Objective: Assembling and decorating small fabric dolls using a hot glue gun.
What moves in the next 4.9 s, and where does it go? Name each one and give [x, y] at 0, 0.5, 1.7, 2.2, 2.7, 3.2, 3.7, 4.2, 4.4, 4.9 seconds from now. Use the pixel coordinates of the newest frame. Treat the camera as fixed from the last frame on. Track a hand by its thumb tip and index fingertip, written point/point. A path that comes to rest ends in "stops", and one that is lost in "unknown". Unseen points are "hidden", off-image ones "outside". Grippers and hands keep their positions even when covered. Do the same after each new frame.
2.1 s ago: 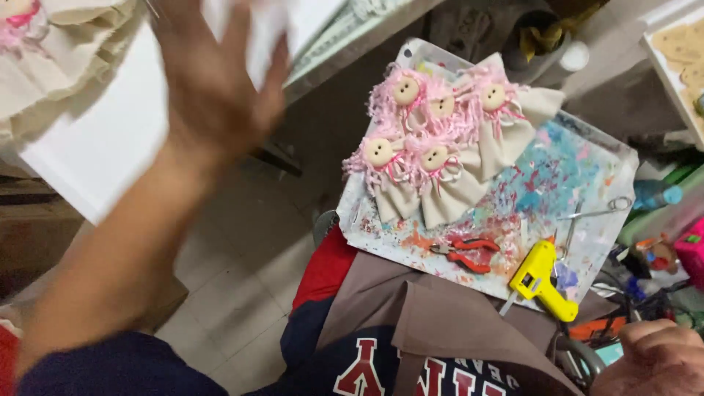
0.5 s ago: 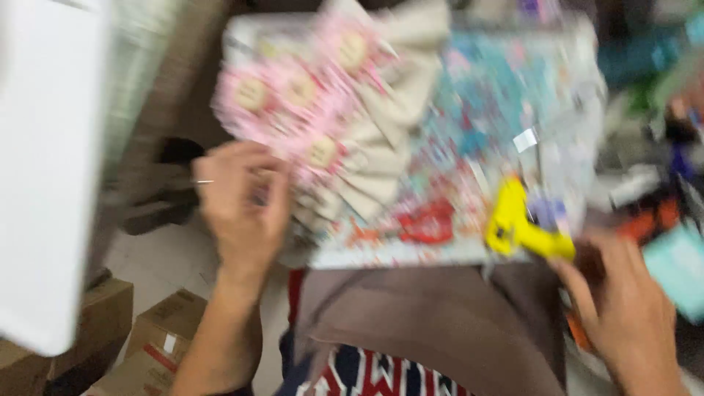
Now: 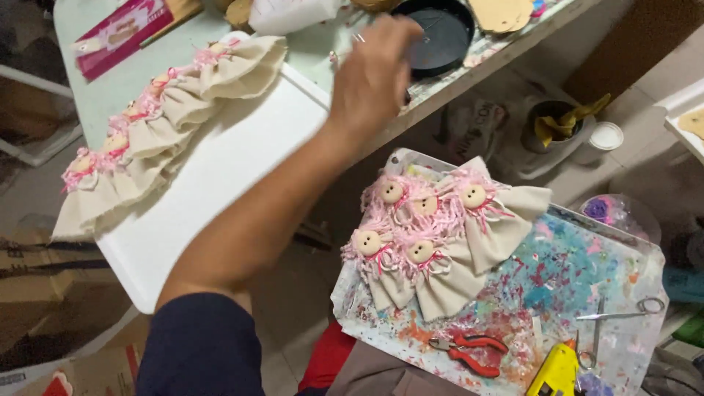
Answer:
red-handled pliers: [470, 351] [470, 351] [470, 351] [470, 351] [470, 351] [470, 351] [485, 354] [489, 374] hidden hidden
small artificial flower with green base: hidden hidden [453, 326] [466, 331] [481, 333] [478, 346] [463, 345] [465, 362] [467, 369] [463, 364]
left hand: [397, 57]/[413, 36] [351, 90]/[356, 69] [456, 335]/[452, 315] [468, 341]/[465, 321] [482, 345]/[487, 317] [474, 354]/[479, 334] [465, 353]/[469, 332] [467, 374]/[463, 359] [468, 380]/[468, 364] [466, 379]/[475, 352]

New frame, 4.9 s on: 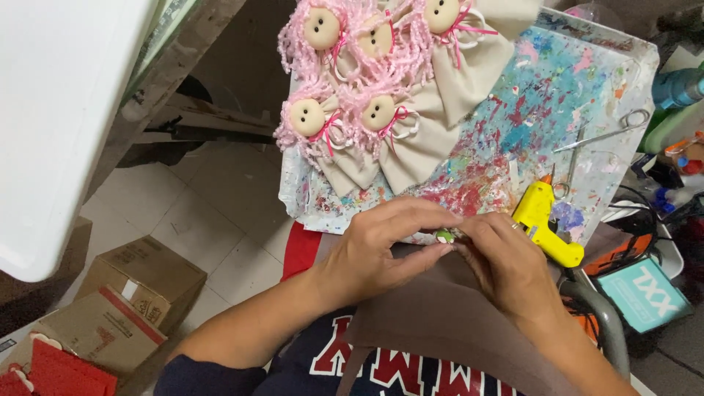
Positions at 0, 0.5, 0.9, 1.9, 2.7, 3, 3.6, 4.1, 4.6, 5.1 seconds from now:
red-handled pliers: hidden hidden hidden [485, 242] [491, 253] [484, 230] [516, 283] outside stops
small artificial flower with green base: [444, 236] [448, 239] [450, 239] [466, 272] hidden hidden [547, 295] outside outside [569, 387]
left hand: [450, 251]/[457, 220] [453, 246]/[469, 225] [455, 251]/[469, 224] [464, 284]/[493, 256] outside outside [533, 299]/[545, 253] outside outside outside
right hand: [460, 243]/[457, 228] [458, 244]/[457, 236] [460, 243]/[462, 241] [476, 238]/[474, 225] [461, 248]/[469, 232] [468, 235]/[478, 212] [477, 230]/[477, 214] outside outside/[590, 389] [573, 380]/[581, 370]

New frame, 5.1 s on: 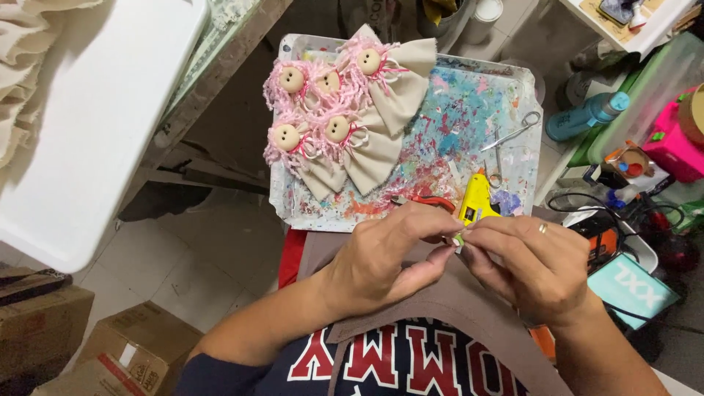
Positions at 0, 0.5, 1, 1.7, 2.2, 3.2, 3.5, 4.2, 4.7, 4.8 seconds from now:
left hand: [452, 250]/[456, 221] [461, 254]/[454, 228] [453, 245]/[452, 226] [454, 242]/[457, 224] [453, 241]/[454, 226] [458, 252]/[454, 241] [455, 256]/[458, 241] [460, 250]/[456, 229] [458, 250]/[451, 234] [459, 252]/[451, 237]

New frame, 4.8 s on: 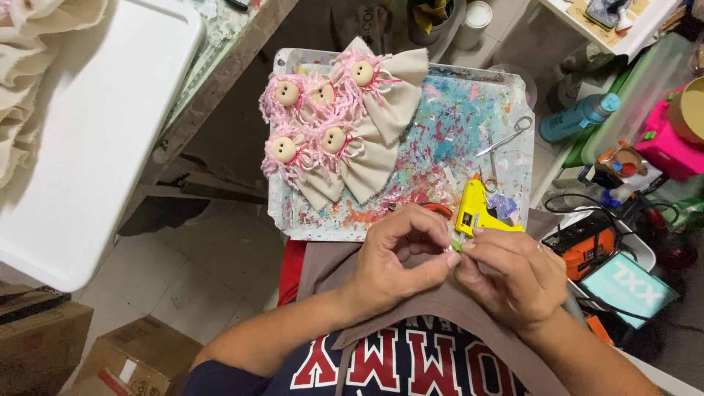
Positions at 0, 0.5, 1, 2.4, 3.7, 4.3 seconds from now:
left hand: [454, 259]/[446, 244] [454, 260]/[445, 252] [457, 262]/[448, 256] [439, 271]/[455, 265] [440, 246]/[439, 231] [440, 247]/[440, 234]
right hand: [457, 258]/[473, 248] [458, 259]/[473, 251] [466, 261]/[471, 248] [462, 260]/[470, 250] [455, 246]/[457, 237] [452, 249]/[454, 240]

